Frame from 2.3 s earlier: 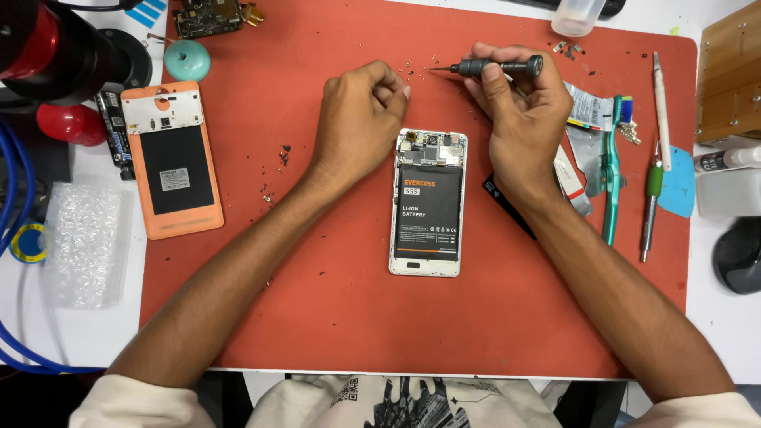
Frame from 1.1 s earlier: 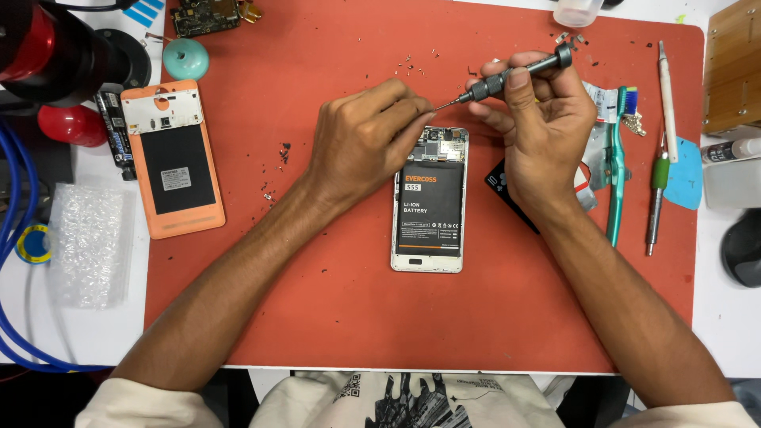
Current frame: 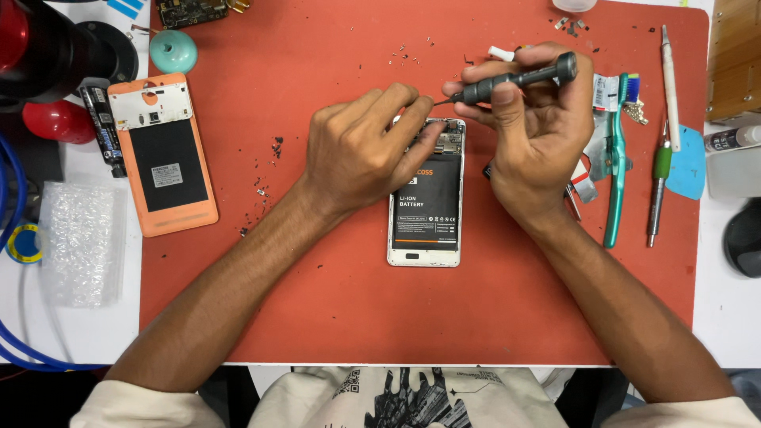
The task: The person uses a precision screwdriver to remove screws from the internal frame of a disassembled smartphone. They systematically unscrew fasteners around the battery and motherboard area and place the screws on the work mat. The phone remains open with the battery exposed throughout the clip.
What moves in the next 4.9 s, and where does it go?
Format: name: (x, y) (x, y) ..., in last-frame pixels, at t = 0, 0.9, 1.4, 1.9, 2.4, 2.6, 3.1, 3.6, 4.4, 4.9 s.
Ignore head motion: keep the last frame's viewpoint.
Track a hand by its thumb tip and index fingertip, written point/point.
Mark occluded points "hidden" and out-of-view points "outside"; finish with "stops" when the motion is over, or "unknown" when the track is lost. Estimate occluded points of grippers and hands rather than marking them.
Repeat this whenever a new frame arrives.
dark gray precision screwdriver: (511, 83) (515, 218) (504, 247) (494, 255) (497, 259) (498, 256) stops
left hand: (438, 111)/(420, 110) (437, 266)/(433, 260) (428, 271)/(444, 258) (428, 271)/(443, 259) (423, 257)/(445, 262) (426, 258)/(449, 259) (432, 259)/(450, 261) (428, 260)/(447, 263) (426, 257)/(452, 262) (420, 256)/(440, 259)
right hand: (503, 76)/(523, 65) (488, 233)/(548, 200) (471, 268)/(542, 249) (487, 262)/(511, 262) (490, 260)/(496, 274) (461, 288)/(502, 258) (486, 286)/(514, 263) (491, 262)/(503, 266) (493, 264)/(502, 270) (489, 252)/(506, 248)

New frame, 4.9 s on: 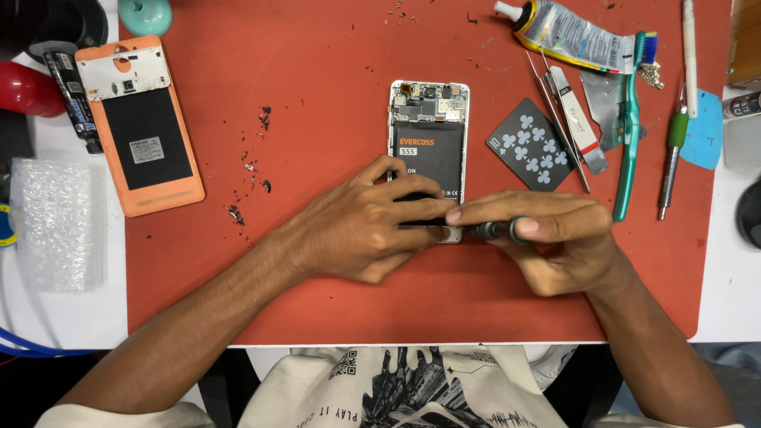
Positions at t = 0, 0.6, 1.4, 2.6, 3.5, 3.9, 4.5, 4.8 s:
left hand: (418, 234)/(440, 238) (434, 234)/(447, 237) (426, 238)/(442, 239) (410, 237)/(443, 238) stops
right hand: (491, 229)/(511, 223) (474, 244)/(516, 244) (494, 234)/(506, 234) (497, 228)/(508, 234) (469, 261)/(510, 244) (497, 235)/(508, 243) (477, 248)/(508, 246) (480, 242)/(503, 219)

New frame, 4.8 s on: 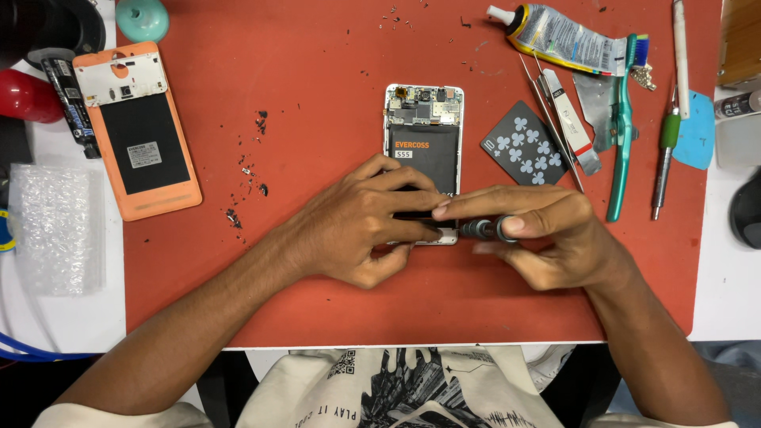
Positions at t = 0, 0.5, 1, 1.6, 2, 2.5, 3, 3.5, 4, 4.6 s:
dark gray precision screwdriver: (489, 229) (487, 236) (484, 238) (484, 237) (494, 231) (542, 118) (463, 29) (458, 28) (476, 51) (453, 86)
left hand: (406, 238)/(442, 240) (407, 238)/(435, 240) (405, 240)/(435, 239) (406, 239)/(435, 242) (408, 243)/(437, 242) (418, 239)/(432, 243) (396, 179)/(396, 176) (387, 163)/(382, 160) (374, 125)/(363, 111) (375, 135)/(370, 138)
right hand: (476, 243)/(497, 221) (471, 243)/(487, 247) (464, 254)/(485, 247) (467, 239)/(490, 245) (475, 249)/(515, 230) (509, 123)/(554, 111) (434, 33)/(477, 18) (431, 34)/(468, 16) (456, 58)/(483, 38) (430, 100)/(461, 72)

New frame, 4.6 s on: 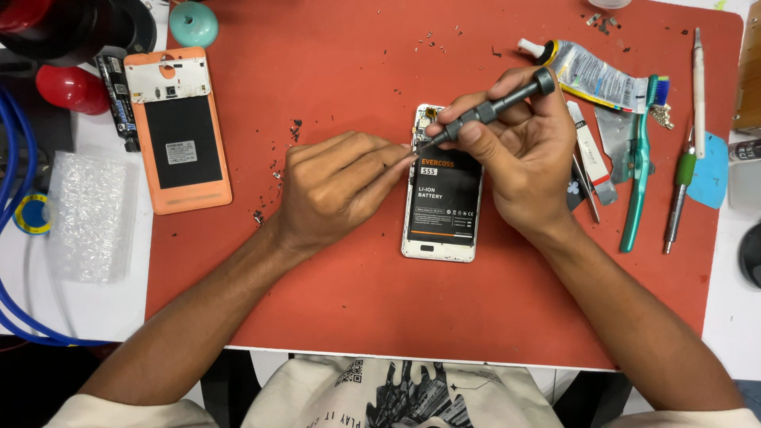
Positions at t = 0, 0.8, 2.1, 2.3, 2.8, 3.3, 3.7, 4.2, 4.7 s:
dark gray precision screwdriver: (487, 112) (477, 153) (560, 204) (561, 201) (536, 214) (515, 241) (503, 242) (510, 237) (515, 238)
open white smartphone with exposed battery: (442, 184) (442, 184) (448, 176) (448, 166) (445, 159) stops
left hand: (410, 151)/(404, 155) (396, 156)/(388, 164) (453, 244)/(433, 234) (451, 230)/(446, 218) (438, 227)/(458, 226) (436, 232)/(457, 226) (430, 231)/(450, 228) (438, 230)/(459, 226) (437, 229)/(448, 228)
right hand: (464, 123)/(496, 99) (427, 169)/(495, 145) (537, 206)/(613, 185) (534, 202)/(610, 180) (505, 219)/(580, 206) (475, 247)/(526, 243) (503, 240)/(519, 249) (503, 246)/(543, 240) (480, 263)/(546, 246)

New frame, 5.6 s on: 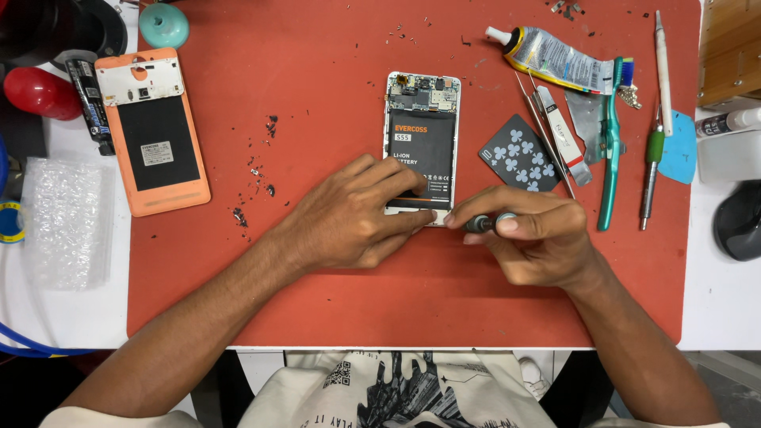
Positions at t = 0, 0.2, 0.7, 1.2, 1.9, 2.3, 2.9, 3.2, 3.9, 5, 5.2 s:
right hand: (480, 226)/(494, 225) (454, 245)/(505, 219) (470, 231)/(498, 218) (470, 229)/(492, 225) (452, 251)/(499, 225) (458, 245)/(497, 226) (452, 243)/(490, 234) (475, 229)/(501, 218) (467, 235)/(498, 210) (466, 230)/(493, 214) (473, 225)/(491, 212)

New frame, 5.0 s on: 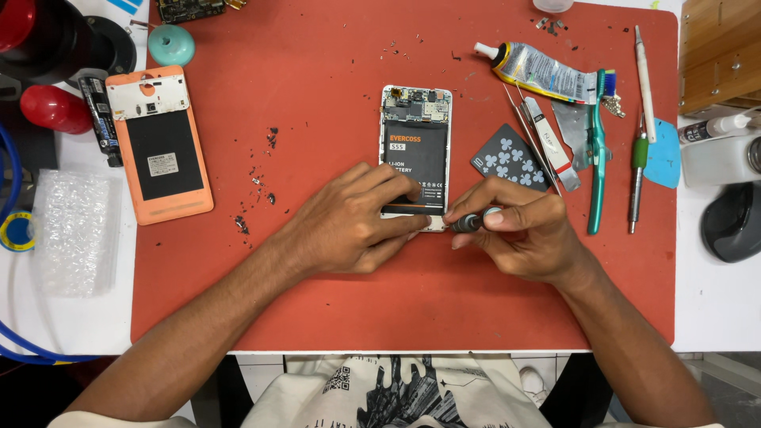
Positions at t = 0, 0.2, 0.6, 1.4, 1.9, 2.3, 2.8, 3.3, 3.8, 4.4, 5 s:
dark gray precision screwdriver: (473, 221) (472, 220) (472, 220) (470, 221) (524, 175) (494, 84) (461, 55) (458, 57) (478, 113) (466, 138) (465, 148)
left hand: (415, 224)/(426, 223) (415, 225)/(425, 223) (415, 234)/(418, 228) (416, 234)/(419, 227) (414, 228)/(423, 224) (411, 228)/(404, 224) (400, 201)/(386, 205) (401, 201)/(387, 205) (392, 171)/(384, 151) (399, 183)/(393, 175) (392, 178)/(384, 176)
right hand: (459, 235)/(482, 217) (466, 229)/(481, 215) (453, 239)/(458, 225) (452, 239)/(475, 218) (494, 191)/(563, 153) (465, 87)/(511, 78) (435, 57)/(477, 46) (431, 60)/(470, 49) (466, 120)/(493, 99) (451, 151)/(478, 125) (437, 160)/(480, 140)

